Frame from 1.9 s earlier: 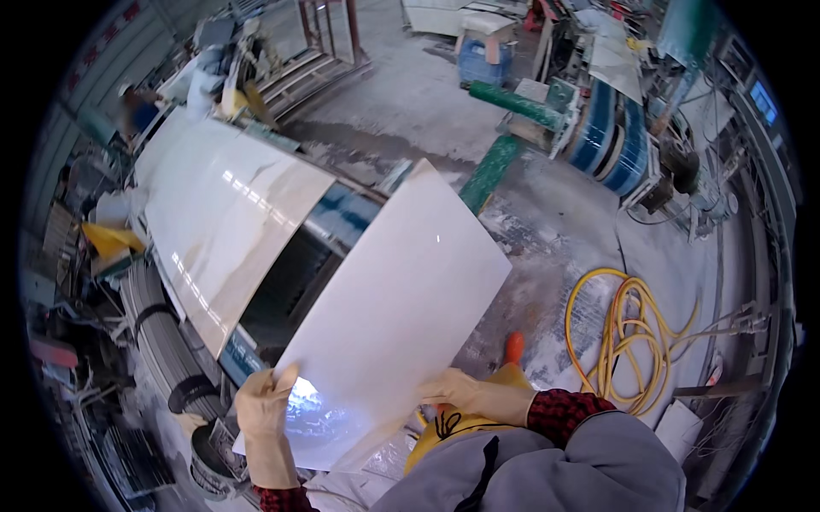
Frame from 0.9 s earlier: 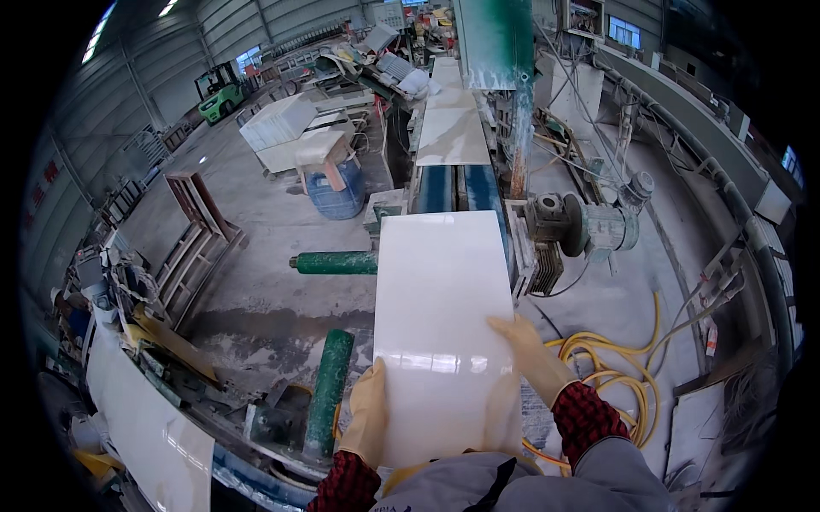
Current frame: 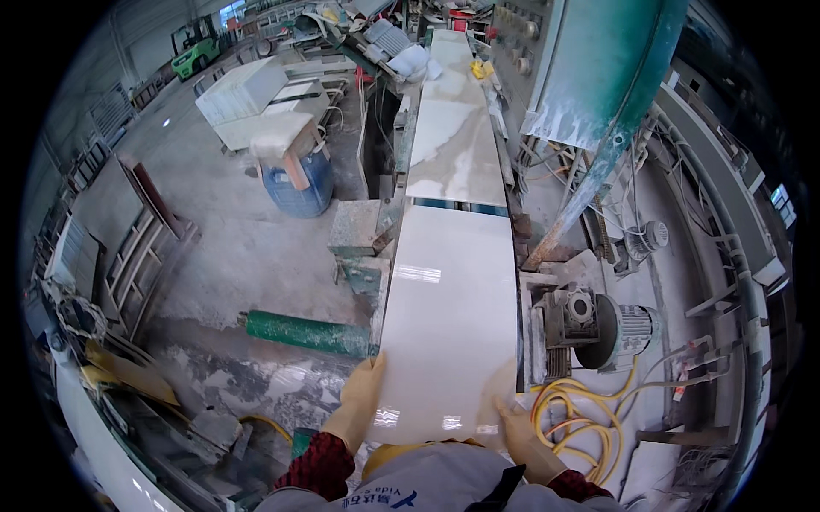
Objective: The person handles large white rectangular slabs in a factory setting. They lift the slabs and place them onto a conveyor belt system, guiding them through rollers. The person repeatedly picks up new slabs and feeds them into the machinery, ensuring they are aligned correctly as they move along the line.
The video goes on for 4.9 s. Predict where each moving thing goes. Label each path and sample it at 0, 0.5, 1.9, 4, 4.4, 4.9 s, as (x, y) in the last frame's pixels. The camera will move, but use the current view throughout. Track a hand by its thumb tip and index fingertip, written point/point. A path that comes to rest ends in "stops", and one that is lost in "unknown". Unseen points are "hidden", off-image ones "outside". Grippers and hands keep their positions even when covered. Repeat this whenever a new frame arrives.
white marble slab with a beige corner: (451, 316) (454, 293) (477, 244) (443, 300) (436, 297) (436, 297)
left hand: (383, 353)/(383, 365) (380, 348)/(376, 360) (442, 318)/(447, 293) outside outside outside
right hand: (497, 398)/(493, 399) (499, 381)/(494, 380) (466, 334)/(476, 303) (500, 341)/(495, 322) (372, 452)/(362, 437) outside

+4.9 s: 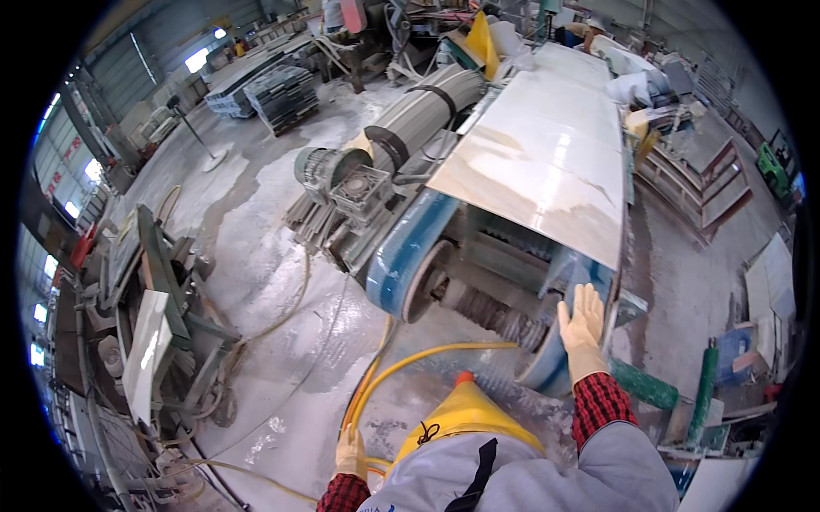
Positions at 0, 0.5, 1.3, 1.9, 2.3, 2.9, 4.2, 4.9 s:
left hand: (358, 433)/(353, 427) (341, 321)/(337, 304) (447, 215)/(451, 197) (452, 215)/(454, 198) (449, 217)/(451, 200) (447, 218)/(450, 200) stops
right hand: (564, 305)/(582, 285) (580, 273)/(597, 258) (578, 288)/(592, 270) (587, 279)/(593, 273) (588, 281)/(595, 269) (586, 285)/(594, 271) (583, 292)/(593, 276) (583, 292)/(593, 278)

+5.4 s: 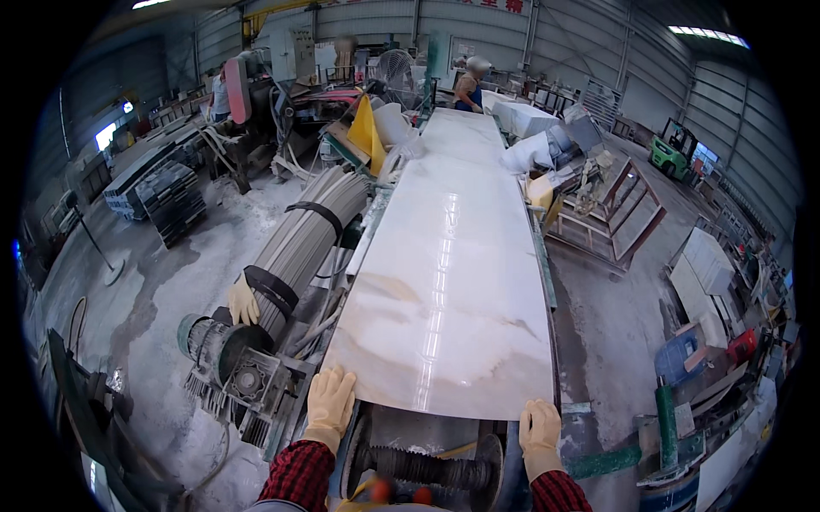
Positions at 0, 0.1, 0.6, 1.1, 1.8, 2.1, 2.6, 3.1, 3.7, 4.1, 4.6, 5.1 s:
left hand: (353, 392)/(353, 377) (349, 393)/(349, 378) (347, 395)/(349, 379) (350, 397)/(350, 382) (349, 399)/(349, 386) (348, 400)/(348, 387) (346, 403)/(348, 387) (345, 404)/(346, 389) (345, 405)/(346, 395) (344, 407)/(345, 396) stops
right hand: (526, 410)/(528, 407) (526, 409)/(529, 401) (526, 411)/(530, 398) (530, 414)/(534, 398) (530, 416)/(535, 401) (530, 417)/(535, 401) (530, 420)/(535, 404) (529, 422)/(534, 406) (528, 425)/(534, 409) stops

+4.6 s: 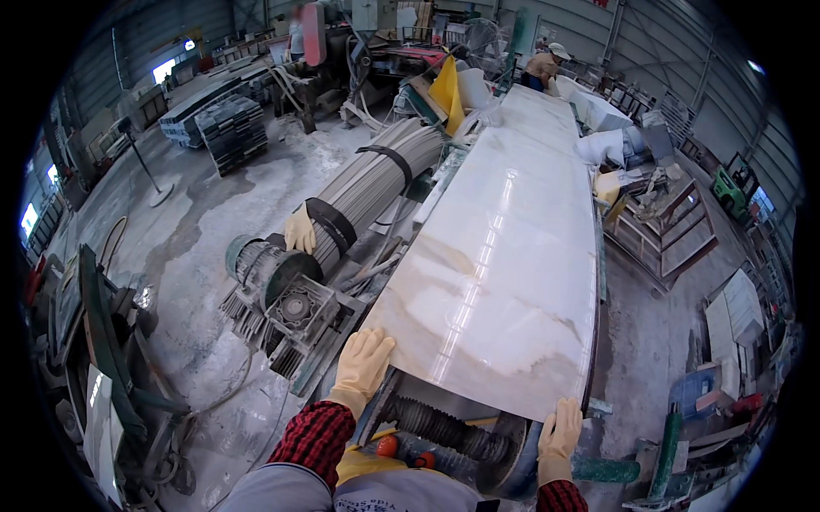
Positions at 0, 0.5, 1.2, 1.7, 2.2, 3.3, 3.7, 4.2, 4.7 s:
white marble slab with broad beige veins: (483, 329) (483, 329) (483, 329) (483, 329) (483, 329) (484, 344) (484, 357) (455, 436) (467, 443)
left hand: (388, 356)/(392, 342) (387, 358)/(392, 344) (385, 360)/(389, 349) (385, 363)/(388, 352) (386, 361)/(389, 349) (359, 414)/(369, 398) (333, 408)/(343, 396) (436, 383)/(446, 365) (427, 410)/(413, 392)
right hand: (552, 417)/(562, 402) (552, 418)/(561, 404) (551, 421)/(559, 407) (551, 423)/(560, 409) (547, 426)/(559, 414) (469, 394)/(457, 387) (472, 403)/(465, 397) (438, 487)/(428, 478) (430, 498)/(424, 484)

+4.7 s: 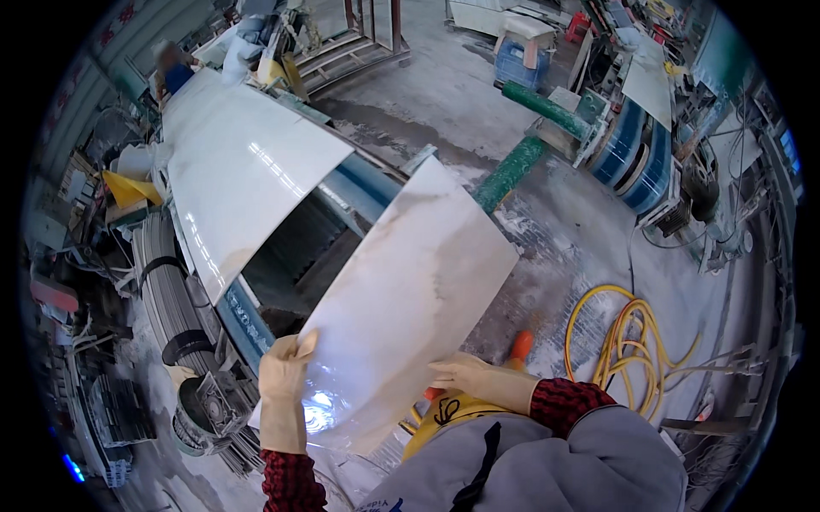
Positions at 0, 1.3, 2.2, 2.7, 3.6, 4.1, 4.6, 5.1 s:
white marble slab with broad beige veins: (400, 305) (615, 190) (631, 152) (633, 149) (644, 129) (645, 130) (642, 134) (636, 144)
left hand: (315, 338)/(302, 342) (590, 155)/(578, 169) (594, 137)/(580, 149) (598, 133)/(587, 146) (637, 144)/(641, 134) (622, 144)/(624, 134) (528, 152)/(527, 135) (467, 240)/(460, 218)
right hand: (439, 363)/(428, 361) (646, 202)/(643, 212) (649, 202)/(645, 210) (649, 201)/(644, 207) (639, 163)/(647, 151) (629, 165)/(634, 154) (618, 170)/(612, 157) (656, 199)/(652, 188)

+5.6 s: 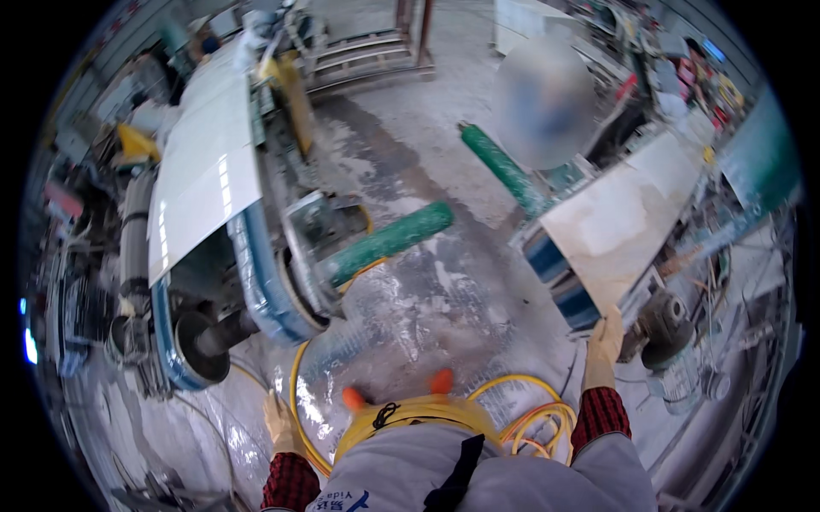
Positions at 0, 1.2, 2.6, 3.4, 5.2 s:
white marble slab with broad beige veins: (612, 237) (637, 201) stops
left hand: (279, 398)/(271, 389) (292, 478)/(288, 477) (183, 288)/(175, 274) stops
right hand: (604, 318)/(611, 305) (291, 254)/(292, 225) (270, 218)/(270, 200) stops

